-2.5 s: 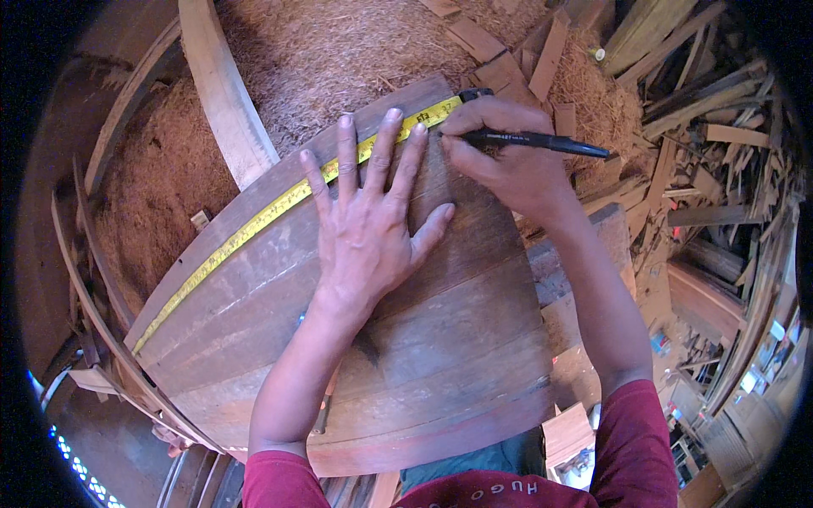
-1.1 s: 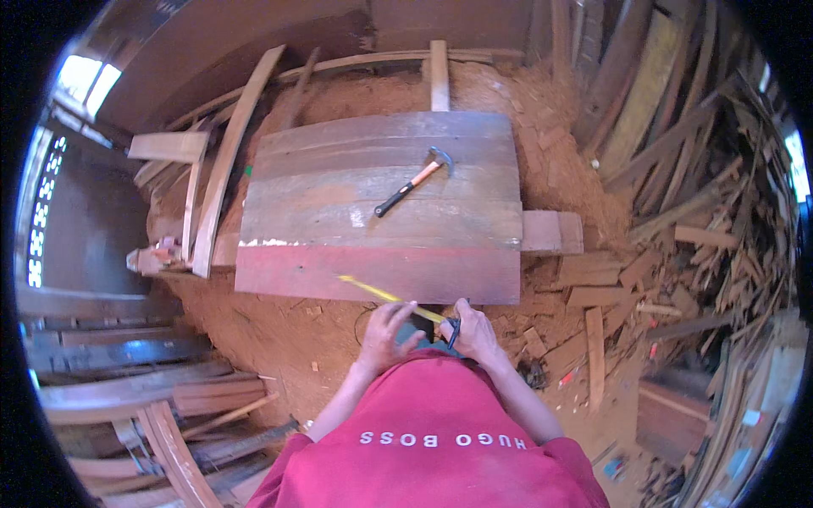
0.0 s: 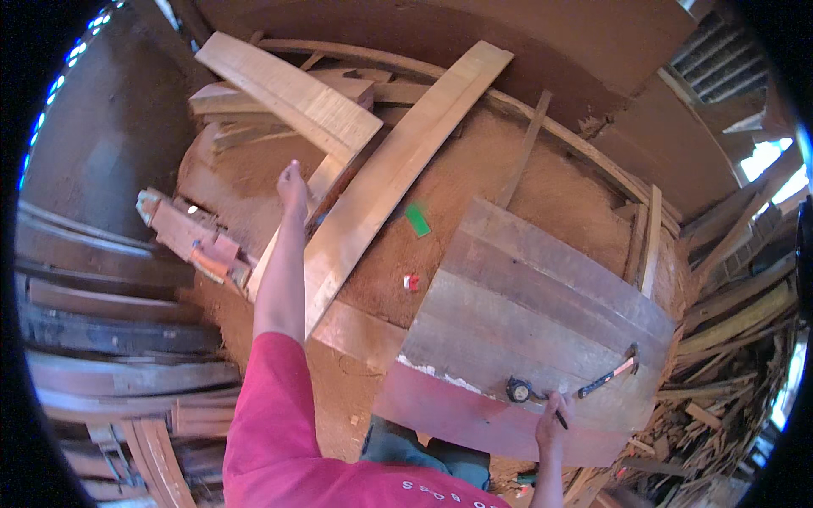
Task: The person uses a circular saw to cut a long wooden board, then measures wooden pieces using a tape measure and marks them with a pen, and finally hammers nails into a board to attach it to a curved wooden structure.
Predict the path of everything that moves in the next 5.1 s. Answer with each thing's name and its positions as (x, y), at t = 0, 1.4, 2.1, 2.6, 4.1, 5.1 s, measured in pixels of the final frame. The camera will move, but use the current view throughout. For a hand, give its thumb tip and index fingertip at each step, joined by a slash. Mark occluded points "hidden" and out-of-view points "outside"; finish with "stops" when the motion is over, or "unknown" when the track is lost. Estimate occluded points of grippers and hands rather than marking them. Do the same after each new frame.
claw hammer with orange and black handle: (611, 375) (611, 375) (611, 375) (611, 375) (611, 375) (625, 361)
large L-shaped wooden square: (295, 97) (314, 250) (630, 412) (615, 397) (530, 465) (370, 428)
left hand: (298, 162)/(305, 170) (324, 423)/(306, 414) (450, 479)/(438, 484) (432, 481)/(416, 487) (337, 501)/outside (268, 498)/(268, 472)

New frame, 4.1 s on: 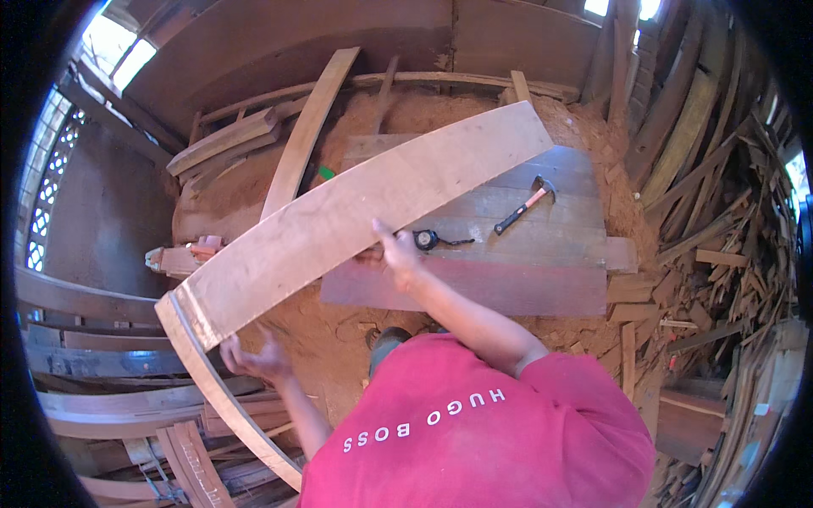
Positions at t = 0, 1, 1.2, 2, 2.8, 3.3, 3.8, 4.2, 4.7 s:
claw hammer with orange and black handle: (526, 206) (536, 197) (497, 195) (342, 328) (205, 362) (361, 291) (412, 295) (408, 286) (500, 251)
large L-shaped wooden square: (356, 212) (306, 301) (290, 323) (296, 307) (288, 296) (294, 300) (291, 286) (292, 287) (316, 262)
left hand: (262, 326)/(240, 334) (246, 403)/(250, 388) (228, 404)/(233, 395) (246, 336)/(253, 332) (327, 319)/(321, 315) (261, 319)/(263, 323) (228, 326)/(227, 328) (224, 329)/(228, 328) (218, 329)/(226, 326)
right hand: (372, 221)/(363, 228) (521, 206)/(526, 208) (493, 237)/(496, 235) (414, 325)/(410, 309) (276, 329)/(270, 310) (415, 309)/(415, 298) (441, 320)/(443, 300) (442, 310)/(443, 294) (500, 288)/(504, 271)

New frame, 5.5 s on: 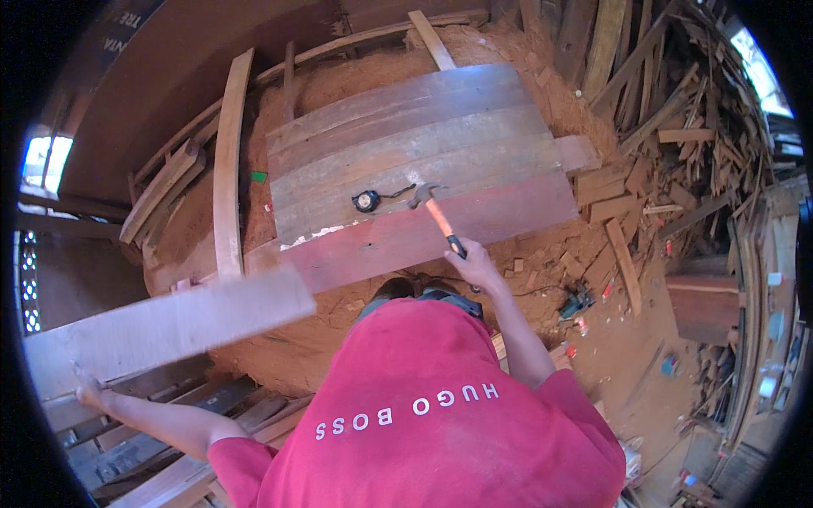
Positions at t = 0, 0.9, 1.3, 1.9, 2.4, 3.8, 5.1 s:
claw hammer with orange and black handle: (442, 222) (353, 221) stops
large L-shaped wooden square: (146, 333) (55, 138) outside (521, 124) (530, 163) (551, 162) (548, 157)
right hand: (445, 253)/(454, 252) (386, 217)/(388, 214) (511, 181)/(517, 173) (549, 248)/(547, 245) (559, 238)/(554, 240) stops

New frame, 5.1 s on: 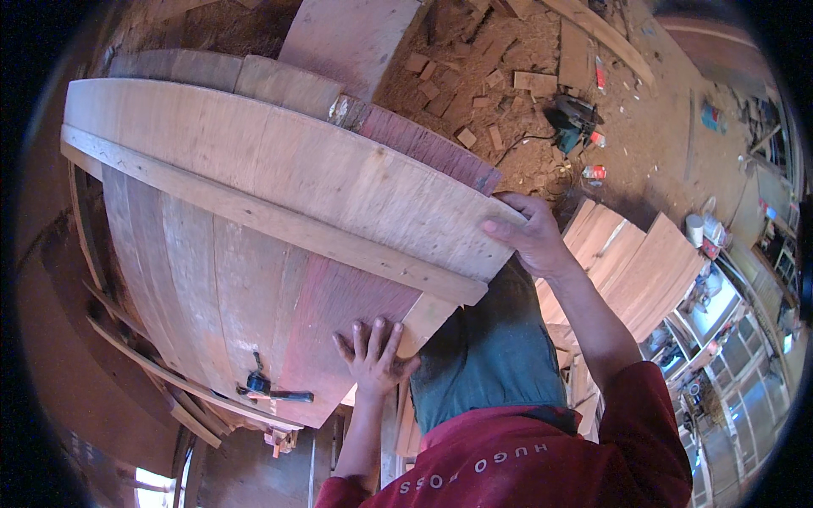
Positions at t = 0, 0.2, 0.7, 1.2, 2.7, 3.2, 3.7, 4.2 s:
claw hammer with orange and black handle: (271, 395) (271, 395) (271, 395) (271, 395) (277, 388) (249, 379) (495, 43) (533, 152)
large L-shaped wooden square: (282, 171) (279, 174) (277, 169) (276, 164) (216, 160) (216, 160) (198, 146) (223, 149)
left hand: (421, 357)/(396, 324) (422, 357)/(397, 324) (422, 358)/(397, 324) (422, 358)/(397, 325) (281, 391)/(289, 395) (271, 387)/(262, 374) (218, 161)/(200, 135) (240, 106)/(217, 80)
right hand: (484, 224)/(479, 215) (483, 225)/(479, 216) (483, 226)/(480, 218) (479, 229)/(479, 219) (526, 235)/(544, 202) (368, 376)/(340, 331) (462, 156)/(478, 140) (516, 219)/(527, 210)

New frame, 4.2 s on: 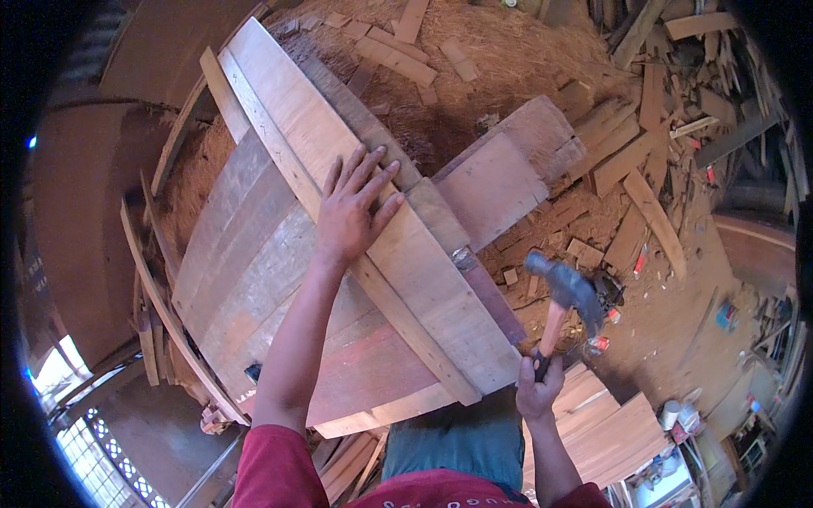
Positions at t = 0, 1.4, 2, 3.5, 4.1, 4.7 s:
claw hammer with orange and black handle: (554, 324) (491, 413) (529, 398) (554, 372) stops
large L-shaped wooden square: (379, 222) (406, 265) (406, 270) (445, 316) stops
left hand: (401, 197)/(394, 163) (392, 181)/(389, 155) (391, 180)/(387, 154) (496, 279)/(490, 261) (493, 283)/(486, 268) (496, 288)/(488, 268)
right hand: (523, 361)/(532, 358) (480, 422)/(494, 414) (500, 402)/(512, 401) (505, 372)/(507, 377) (507, 373)/(506, 372) (505, 374)/(506, 369)

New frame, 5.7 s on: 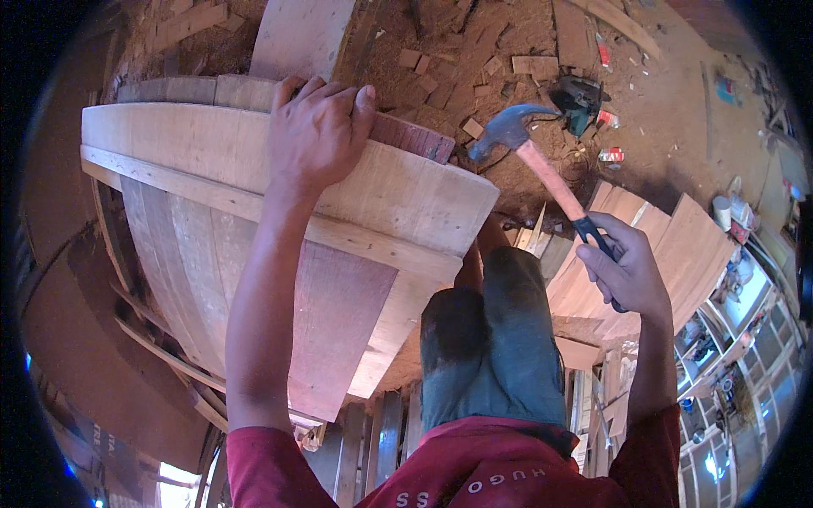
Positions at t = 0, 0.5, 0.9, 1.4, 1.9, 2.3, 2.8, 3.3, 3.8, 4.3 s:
claw hammer with orange and black handle: (555, 187) (550, 183) (543, 185) (450, 303) (424, 305) (447, 304) (568, 123) (447, 45) (399, 115) (409, 126)
large L-shaped wooden square: (260, 163) (258, 164) (258, 163) (256, 161) (254, 164) (253, 157) (242, 144) (217, 146) (191, 144) (188, 140)
left hand: (366, 92)/(353, 101) (365, 90)/(353, 97) (365, 92)/(354, 97) (371, 91)/(354, 102) (369, 91)/(353, 108) (368, 92)/(353, 108) (373, 99)/(361, 114) (199, 136)/(188, 128) (128, 167)/(137, 173) (128, 168)/(138, 173)
right hand: (580, 247)/(575, 225) (578, 241)/(569, 223) (575, 247)/(567, 223) (491, 328)/(491, 303) (473, 322)/(466, 295) (489, 323)/(487, 294) (544, 180)/(542, 174) (439, 123)/(452, 104) (393, 179)/(409, 155) (402, 191)/(416, 167)

